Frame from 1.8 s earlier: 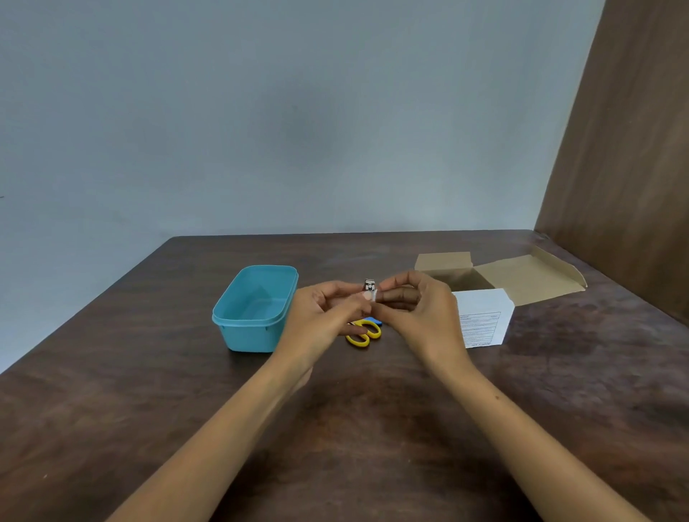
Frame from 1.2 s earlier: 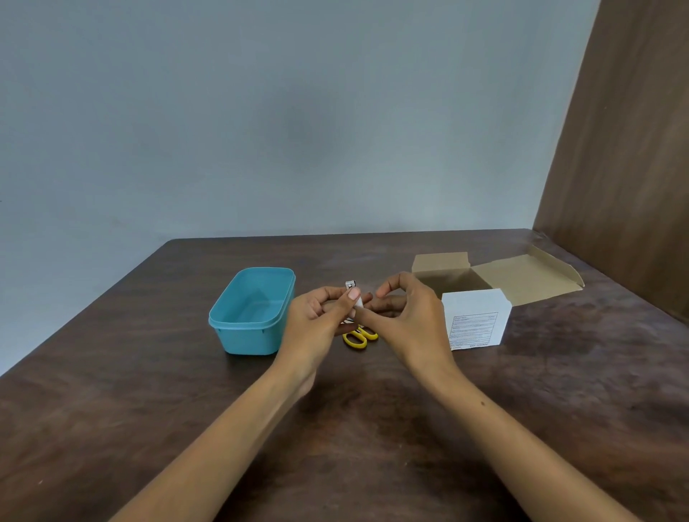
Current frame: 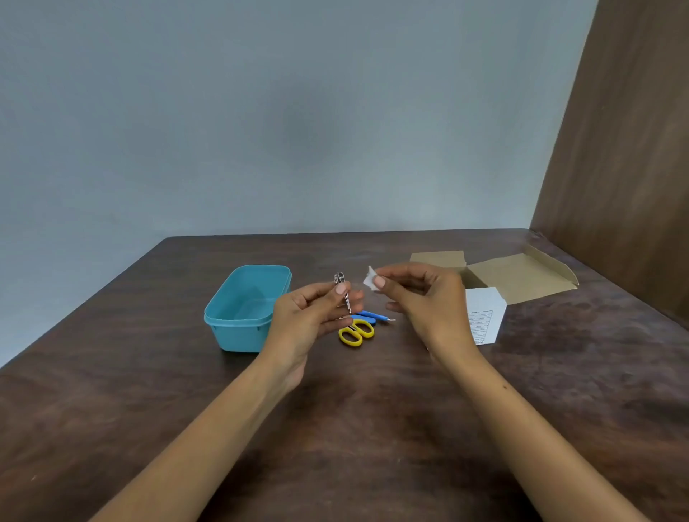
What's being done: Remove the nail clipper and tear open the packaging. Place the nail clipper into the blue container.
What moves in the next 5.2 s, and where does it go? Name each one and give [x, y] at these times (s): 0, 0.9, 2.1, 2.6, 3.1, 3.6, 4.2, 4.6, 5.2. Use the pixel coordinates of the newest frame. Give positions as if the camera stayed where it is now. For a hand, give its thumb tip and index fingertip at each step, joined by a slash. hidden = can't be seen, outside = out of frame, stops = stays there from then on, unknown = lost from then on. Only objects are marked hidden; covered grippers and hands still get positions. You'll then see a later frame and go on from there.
silver nail clipper: [343, 290] [357, 306] [349, 295] [346, 299] [345, 295] [341, 291] [275, 250] [263, 284] hidden
small white wipe: [371, 279] [360, 292] [357, 296] [354, 304] [352, 304] [360, 295] [349, 299] [351, 299] [355, 298]
left hand: [345, 286]/[353, 284] [362, 316]/[367, 302] [351, 294]/[367, 297] [348, 295]/[365, 297] [346, 291]/[362, 295] [344, 288]/[350, 289] [278, 255]/[277, 259] [264, 282]/[256, 293] [294, 253]/[287, 275]
right hand: [374, 278]/[376, 271] [368, 292]/[361, 288] [361, 296]/[355, 287] [359, 298]/[350, 290] [358, 301]/[352, 295] [367, 294]/[361, 288] [357, 298]/[350, 294] [355, 298]/[350, 294] [359, 294]/[356, 290]

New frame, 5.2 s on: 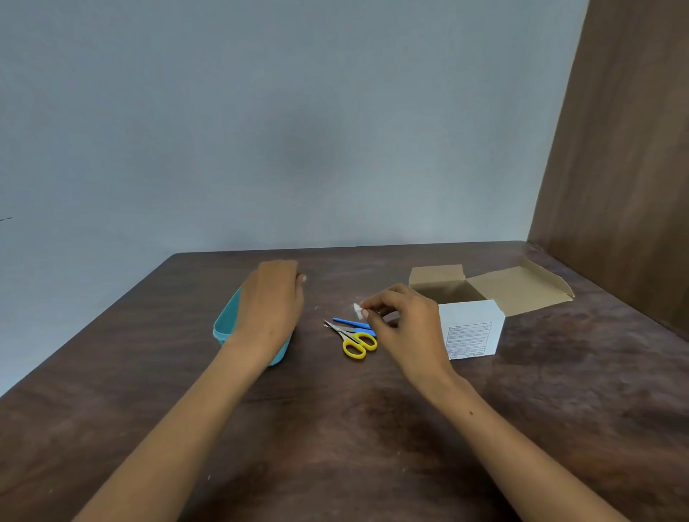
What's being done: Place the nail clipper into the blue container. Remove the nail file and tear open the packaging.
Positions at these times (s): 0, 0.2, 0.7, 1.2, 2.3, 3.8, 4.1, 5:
small white wipe: [358, 311] [365, 306] [369, 304] [370, 313] [375, 311] [372, 302] [355, 314] [360, 314]
metal nail file with blue handle: [354, 328] [354, 328] [354, 328] [356, 332] hidden [355, 304] [355, 295] [363, 297]
small yellow-handled scissors: [352, 339] [352, 339] [352, 339] [351, 352] [327, 358] stops
left hand: [299, 269]/[292, 290] [335, 287]/[336, 294] [336, 338]/[367, 333] [347, 330]/[365, 320] [360, 344]/[359, 344] [350, 320]/[345, 312] [353, 320]/[347, 309] [361, 326]/[350, 310]
right hand: [362, 308]/[359, 304] [371, 304]/[366, 302] [375, 300]/[375, 303] [380, 311]/[368, 308] [382, 307]/[373, 305] [366, 304]/[369, 292] [357, 309]/[357, 305] [359, 313]/[367, 309]

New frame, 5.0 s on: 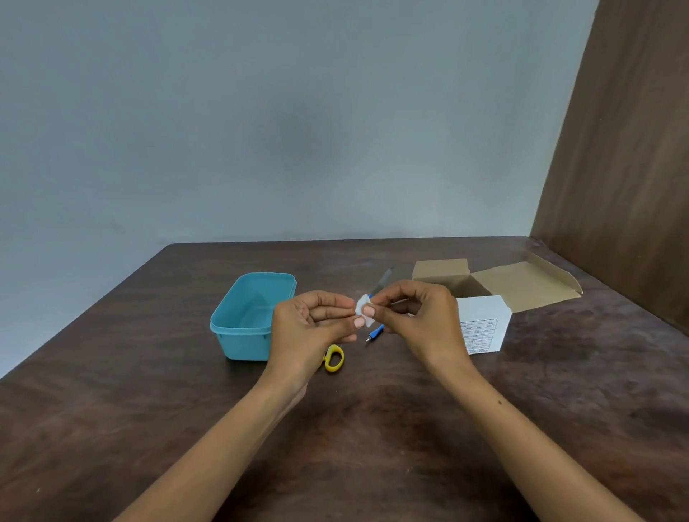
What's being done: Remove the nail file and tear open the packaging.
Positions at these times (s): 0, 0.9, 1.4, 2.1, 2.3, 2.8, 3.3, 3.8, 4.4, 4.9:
small white wipe: [364, 309] [360, 313] [361, 314] [368, 301] [386, 284] [370, 302] [364, 306] [364, 311] [373, 301] [375, 307]
metal nail file with blue handle: [374, 292] [371, 297] [372, 296] [369, 306] [372, 290] [370, 284] [378, 293] [377, 290] [371, 280] [368, 277]
left hand: [364, 321]/[353, 305] [361, 321]/[353, 305] [360, 323]/[352, 306] [364, 320]/[357, 304] [357, 313]/[352, 297] [358, 311]/[356, 297] [366, 320]/[365, 307] [360, 317]/[336, 305] [357, 310]/[333, 305] [355, 309]/[338, 302]
right hand: [363, 308]/[371, 304] [359, 314]/[366, 310] [360, 316]/[367, 312] [368, 301]/[376, 301] [389, 286]/[401, 284] [370, 298]/[370, 292] [361, 304]/[360, 301] [361, 309]/[365, 301] [366, 299]/[367, 294] [375, 296]/[381, 288]

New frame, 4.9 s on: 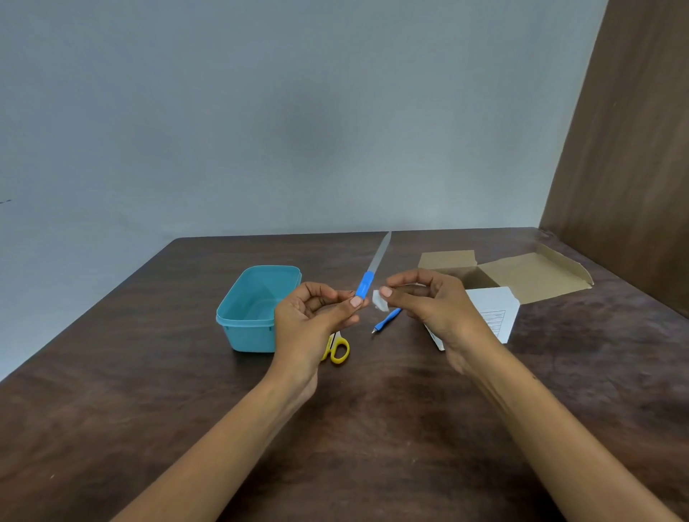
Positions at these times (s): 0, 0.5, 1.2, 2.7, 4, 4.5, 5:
small white wipe: [380, 299] [373, 292] [374, 308] [361, 330] [387, 287] [377, 294] [371, 296]
metal nail file with blue handle: [372, 269] [372, 273] [375, 287] [356, 288] [364, 299] stops
left hand: [360, 301]/[342, 294] [360, 302]/[341, 297] [363, 293]/[363, 285] [356, 293]/[360, 288] [361, 305]/[366, 313] [366, 303]/[373, 313] [361, 300]/[371, 310]
right hand: [380, 288]/[386, 280] [379, 298]/[383, 273] [365, 305]/[393, 282] [354, 327]/[377, 300] [389, 285]/[387, 274] [378, 288]/[381, 285] [371, 292]/[374, 289]

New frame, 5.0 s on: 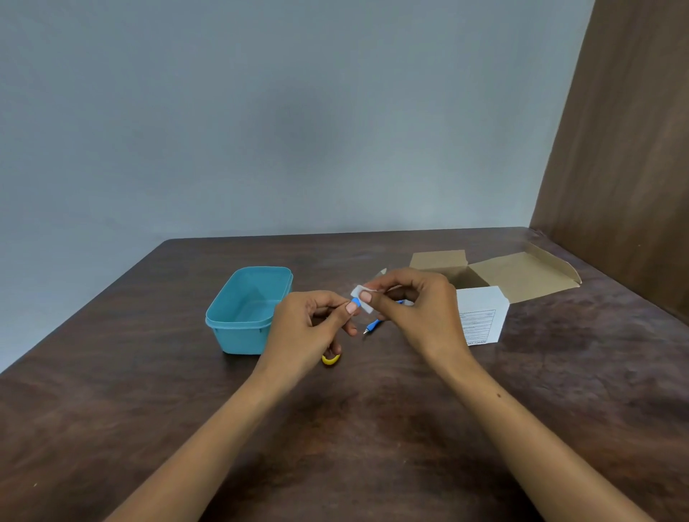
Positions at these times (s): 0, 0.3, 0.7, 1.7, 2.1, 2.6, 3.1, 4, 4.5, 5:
small white wipe: [362, 297] [373, 292] [363, 299] [397, 279] [393, 273] [358, 293] [366, 291] [360, 298] [363, 296] [394, 279]
left hand: [352, 301]/[362, 311] [354, 303]/[361, 316] [353, 304]/[362, 312] [361, 309]/[356, 299] [350, 299]/[348, 304] [343, 294]/[347, 307] [345, 296]/[351, 308] [346, 298]/[350, 313] [351, 300]/[350, 312] [344, 299]/[349, 306]
right hand: [362, 293]/[365, 290] [371, 286]/[376, 283] [363, 293]/[367, 290] [397, 273]/[401, 268] [395, 267]/[401, 263] [360, 290]/[364, 286] [369, 285]/[373, 285] [363, 291]/[366, 292] [364, 288]/[370, 291] [397, 271]/[401, 270]

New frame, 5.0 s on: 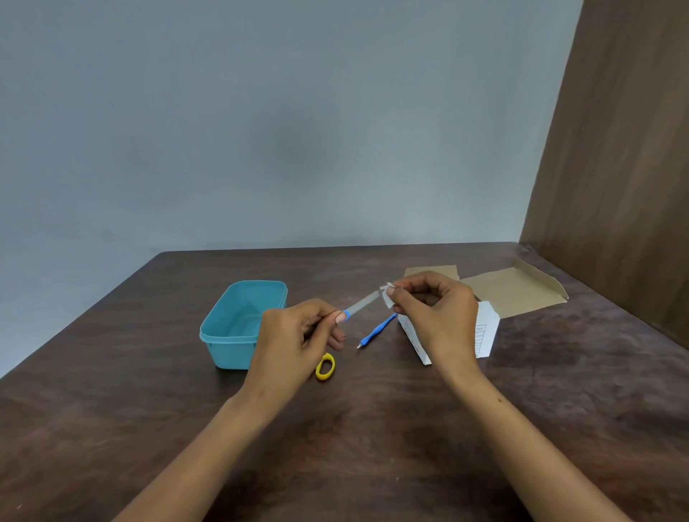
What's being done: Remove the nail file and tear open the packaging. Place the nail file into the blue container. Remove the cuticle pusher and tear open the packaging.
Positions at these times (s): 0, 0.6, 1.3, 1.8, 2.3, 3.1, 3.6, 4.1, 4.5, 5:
small white wipe: [388, 294] [362, 310] [349, 320] [351, 321] [356, 317] [367, 309] [368, 309] [366, 308] [364, 300] [349, 316]
metal nail file with blue handle: [354, 308] [337, 300] [255, 299] hidden hidden hidden hidden hidden hidden hidden
blue cuticle pusher: [380, 327] [380, 327] [380, 327] [380, 327] [380, 327] [374, 331] [365, 342] [358, 328] [351, 288] [336, 274]
left hand: [339, 313]/[343, 320] [327, 302]/[331, 313] [250, 291]/[243, 302] [258, 284]/[242, 310] [323, 310]/[329, 312] [372, 345]/[368, 338] [362, 349]/[344, 347] [359, 325]/[351, 330] [345, 300]/[353, 307] [341, 293]/[352, 292]
right hand: [391, 286]/[394, 286] [365, 301]/[369, 306] [352, 315]/[356, 318] [354, 316]/[356, 316] [359, 313]/[362, 313] [371, 305]/[374, 306] [371, 304]/[375, 305] [368, 302]/[372, 304] [364, 297]/[377, 295] [349, 313]/[349, 304]

